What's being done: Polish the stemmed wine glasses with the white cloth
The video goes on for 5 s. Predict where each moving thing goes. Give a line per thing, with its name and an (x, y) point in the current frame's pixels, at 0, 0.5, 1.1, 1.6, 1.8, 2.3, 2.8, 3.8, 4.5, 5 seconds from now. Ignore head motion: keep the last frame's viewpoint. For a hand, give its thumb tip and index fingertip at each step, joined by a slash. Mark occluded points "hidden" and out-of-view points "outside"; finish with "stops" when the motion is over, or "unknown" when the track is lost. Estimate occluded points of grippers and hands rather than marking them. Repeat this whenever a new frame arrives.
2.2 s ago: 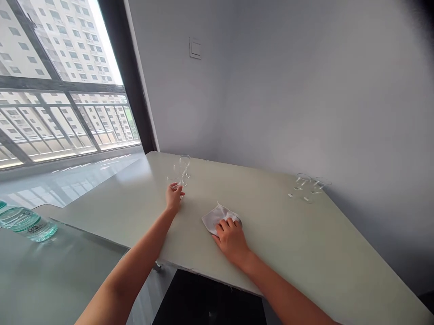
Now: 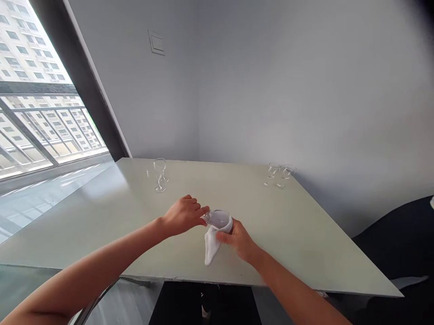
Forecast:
white cloth: (216, 232) (237, 208) (226, 206) (222, 213) (222, 221) (224, 204) (220, 196) (211, 241) stops
clear stemmed wine glass: (216, 219) (204, 213) (219, 207) (227, 192) (220, 195) (194, 196) (195, 202) (245, 180) (261, 173) (258, 175)
left hand: (209, 225)/(209, 215) (201, 218)/(198, 225) (214, 212)/(214, 205) (219, 205)/(220, 193) (216, 195)/(211, 183) (197, 187)/(197, 191) (197, 197)/(189, 194) (211, 202)/(209, 187) (206, 206)/(209, 199) (205, 206)/(208, 199)
right hand: (217, 232)/(214, 227) (244, 214)/(236, 207) (235, 189)/(228, 196) (224, 199)/(217, 203) (222, 204)/(221, 214) (220, 215)/(219, 205) (223, 202)/(224, 193) (243, 186)/(241, 186) (255, 179)/(255, 182) (253, 186)/(256, 185)

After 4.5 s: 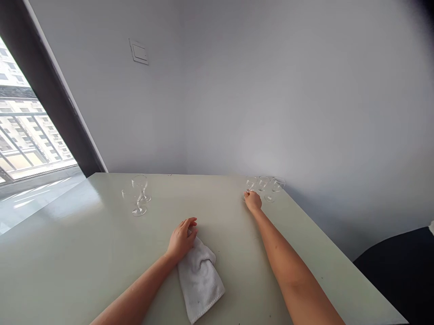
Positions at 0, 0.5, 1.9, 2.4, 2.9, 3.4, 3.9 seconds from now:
white cloth: (200, 280) (200, 280) (214, 269) (252, 302) (212, 266) (209, 274) (218, 277)
clear stemmed wine glass: (133, 197) (133, 197) (157, 202) (196, 226) (194, 236) (203, 249) (208, 259)
left hand: (194, 230)/(197, 220) (193, 230)/(196, 221) (164, 207)/(155, 199) (205, 236)/(200, 213) (207, 242)/(206, 222) (202, 245)/(212, 230) (207, 269)/(204, 265)
right hand: (246, 193)/(246, 196) (244, 200)/(247, 199) (221, 254)/(219, 256) (253, 265)/(237, 261) (221, 254)/(214, 235) (210, 257)/(203, 247) (212, 280)/(206, 273)

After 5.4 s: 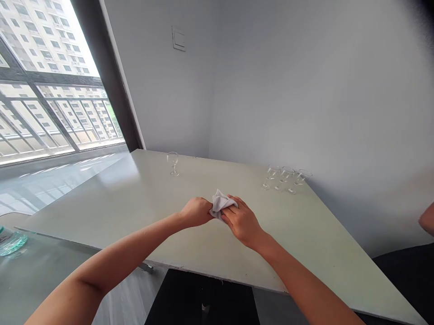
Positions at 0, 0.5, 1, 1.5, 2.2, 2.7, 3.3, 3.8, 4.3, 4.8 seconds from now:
white cloth: (221, 204) (235, 204) (231, 225) (224, 225) (215, 225) (213, 229) stops
clear stemmed wine glass: (218, 208) (231, 204) (236, 191) (222, 197) (203, 180) (230, 178) (258, 174) stops
left hand: (213, 212)/(206, 217) (222, 210)/(225, 197) (232, 208)/(229, 193) (226, 194)/(221, 187) (205, 179)/(198, 178) (236, 189)/(224, 173) (205, 198)/(203, 190) (206, 198)/(204, 190) (200, 195)/(196, 189) (192, 191)/(189, 186)
right hand: (224, 216)/(217, 210) (247, 190)/(235, 193) (234, 201)/(224, 199) unknown

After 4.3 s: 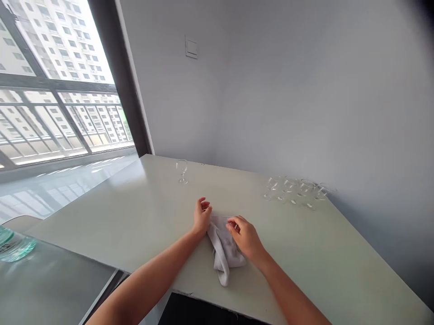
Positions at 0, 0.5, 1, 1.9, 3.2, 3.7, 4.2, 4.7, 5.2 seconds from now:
white cloth: (224, 246) (224, 246) (220, 236) (289, 264) (252, 257) (250, 256) (252, 258) (266, 252) (252, 223)
clear stemmed wine glass: (182, 171) (182, 171) (196, 181) (235, 209) (258, 240) (260, 245) (253, 256) (255, 258) (251, 242)
left hand: (210, 207)/(206, 199) (201, 202)/(198, 196) unknown

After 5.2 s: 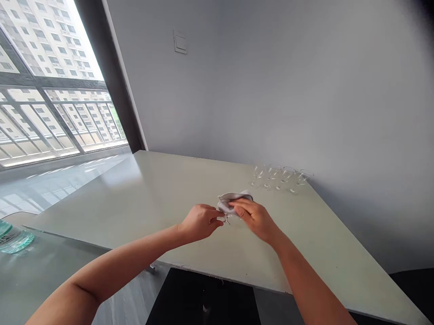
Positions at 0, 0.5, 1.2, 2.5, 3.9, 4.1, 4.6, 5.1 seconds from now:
white cloth: (234, 202) (229, 204) (241, 207) (215, 227) (214, 225) (213, 225) (228, 210) (205, 216)
clear stemmed wine glass: (229, 212) (237, 191) (208, 192) (253, 185) (247, 176) stops
left hand: (222, 223)/(223, 222) (226, 208)/(229, 197) (213, 186)/(207, 185) (231, 196)/(223, 178) (206, 220)/(208, 212) (202, 233)/(213, 217) (212, 190)/(222, 190) (186, 191)/(191, 184)
right hand: (238, 209)/(229, 203) (233, 205)/(228, 200) (244, 207)/(239, 203) (247, 195)/(246, 200) (217, 239)/(221, 234) (219, 239)/(217, 234) (235, 227)/(231, 226) (192, 222)/(202, 205)

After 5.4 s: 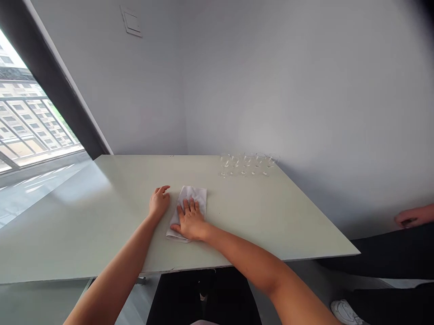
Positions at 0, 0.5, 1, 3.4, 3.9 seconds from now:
white cloth: (188, 212) (258, 200) (306, 225) (42, 221) (170, 209)
left hand: (166, 194)/(170, 188) (166, 194)/(169, 188) (166, 194)/(169, 188) (61, 219)/(54, 215) (180, 213)/(175, 201)
right hand: (170, 227)/(180, 205) (248, 209)/(248, 195) (285, 223)/(291, 211) (240, 199)/(238, 202) (239, 198)/(236, 202)

